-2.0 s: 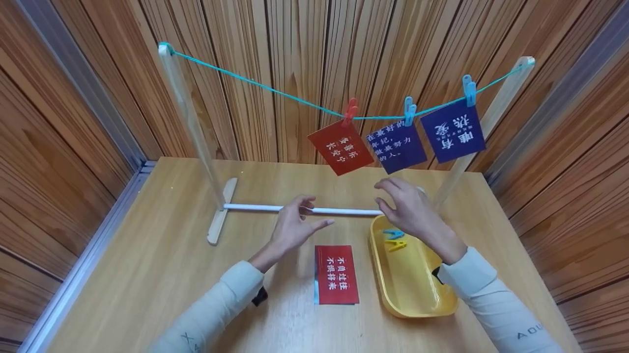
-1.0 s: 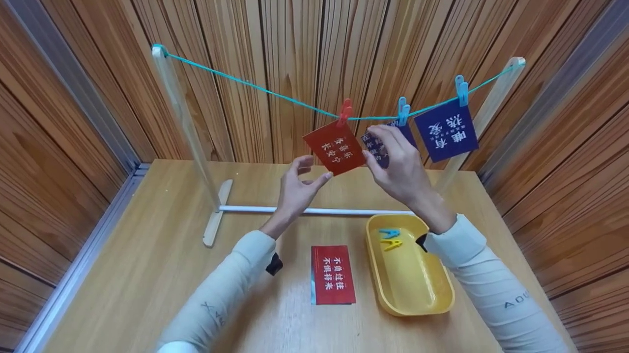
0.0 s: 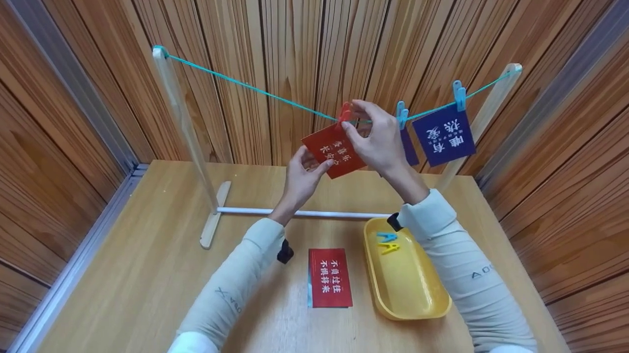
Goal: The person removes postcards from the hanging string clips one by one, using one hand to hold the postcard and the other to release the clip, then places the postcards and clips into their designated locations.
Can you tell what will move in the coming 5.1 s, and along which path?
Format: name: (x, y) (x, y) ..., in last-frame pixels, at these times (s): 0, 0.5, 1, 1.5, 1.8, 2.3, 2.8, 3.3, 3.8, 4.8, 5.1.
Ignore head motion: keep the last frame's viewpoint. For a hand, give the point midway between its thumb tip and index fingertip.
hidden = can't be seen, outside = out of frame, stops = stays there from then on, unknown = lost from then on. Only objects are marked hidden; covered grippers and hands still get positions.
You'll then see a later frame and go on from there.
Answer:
red postcard with white characters: (335, 150) (334, 150) (334, 152) (337, 156) (336, 158) (336, 158) (335, 158) (332, 166) (327, 174) (324, 196) (323, 207)
red clothespin: (345, 115) (345, 114) (345, 113) (346, 112) (344, 115) (343, 120) (345, 114) (351, 107) (360, 108) (378, 141) (371, 174)
left hand: (330, 152) (330, 149) (334, 151) (336, 155) (336, 155) (335, 155) (335, 156) (332, 165) (326, 173) (323, 192) (324, 203)
right hand: (351, 113) (348, 111) (349, 109) (348, 110) (347, 111) (346, 115) (349, 108) (358, 102) (368, 104) (381, 143) (371, 176)

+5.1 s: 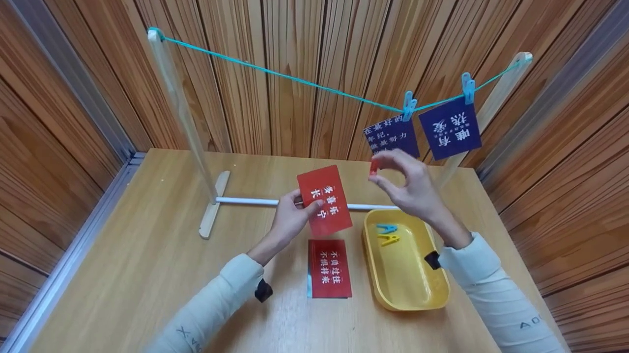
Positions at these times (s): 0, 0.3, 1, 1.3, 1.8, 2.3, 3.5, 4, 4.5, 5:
red postcard with white characters: (324, 200) (326, 213) (330, 240) (329, 256) (328, 265) stops
red clothespin: (374, 168) (372, 188) (379, 223) (382, 234) (384, 250) (384, 248) (381, 248) (384, 249) (389, 253) (389, 253)
left hand: (325, 196) (327, 206) (327, 228) (328, 242) (322, 249) (320, 252) (321, 253) (319, 252) (320, 249) (326, 243)
right hand: (374, 170) (370, 193) (373, 226) (379, 242) (385, 259) (391, 257) (387, 254) (386, 251) (384, 244) (385, 234)

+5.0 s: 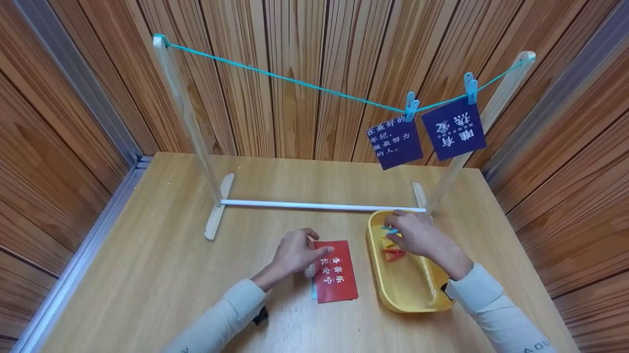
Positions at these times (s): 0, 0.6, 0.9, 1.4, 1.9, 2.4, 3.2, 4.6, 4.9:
left hand: (330, 244) (338, 225) (341, 212) (349, 197) (356, 185) (363, 174) (375, 155) (387, 145) (386, 146)
right hand: (389, 235) (392, 212) (394, 204) (405, 184) (413, 168) (419, 156) (427, 118) (418, 96) (420, 96)

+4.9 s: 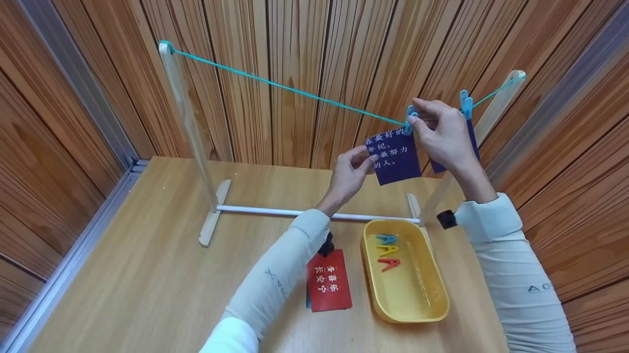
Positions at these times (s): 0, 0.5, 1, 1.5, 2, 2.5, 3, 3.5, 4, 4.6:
purple postcard with four lines of text: (393, 156) (393, 156) (391, 156) (385, 161) (379, 169) (375, 186) (362, 193) (355, 200) (343, 212) (329, 238)
blue clothespin: (410, 120) (412, 123) (419, 113) (428, 105) (434, 109) (423, 127) (409, 150) (395, 168) (385, 199) (378, 237)
left hand: (382, 156) (382, 156) (379, 155) (374, 161) (369, 170) (366, 185) (353, 189) (345, 197) (335, 208) (320, 232)
right hand: (416, 109) (415, 112) (426, 104) (436, 98) (441, 103) (433, 122) (416, 146) (397, 170) (385, 200) (376, 239)

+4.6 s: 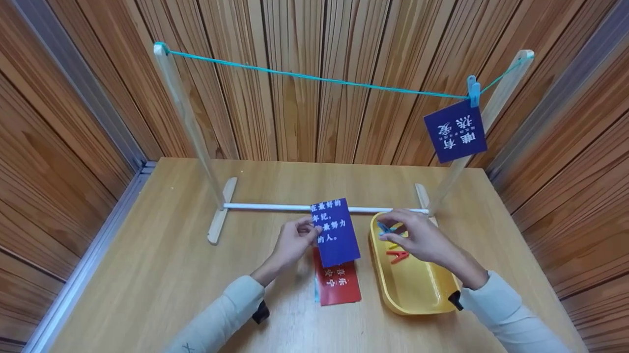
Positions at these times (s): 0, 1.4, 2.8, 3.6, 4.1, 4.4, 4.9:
purple postcard with four lines of text: (335, 232) (336, 270) stops
blue clothespin: (385, 229) hidden hidden hidden hidden (400, 277) (400, 277)
left hand: (326, 227) (324, 253) (323, 253) (322, 248) (331, 240) (334, 236) (342, 227)
right hand: (383, 232) (398, 280) (395, 275) (389, 270) (391, 266) (393, 260) (397, 248)

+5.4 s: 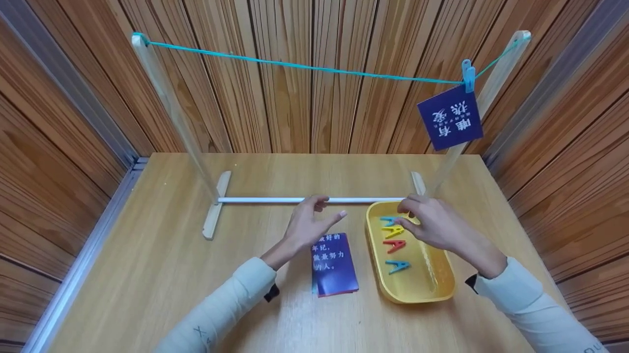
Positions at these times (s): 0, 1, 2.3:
left hand: (341, 206) (354, 172) (404, 135)
right hand: (401, 221) (454, 150) (478, 79)

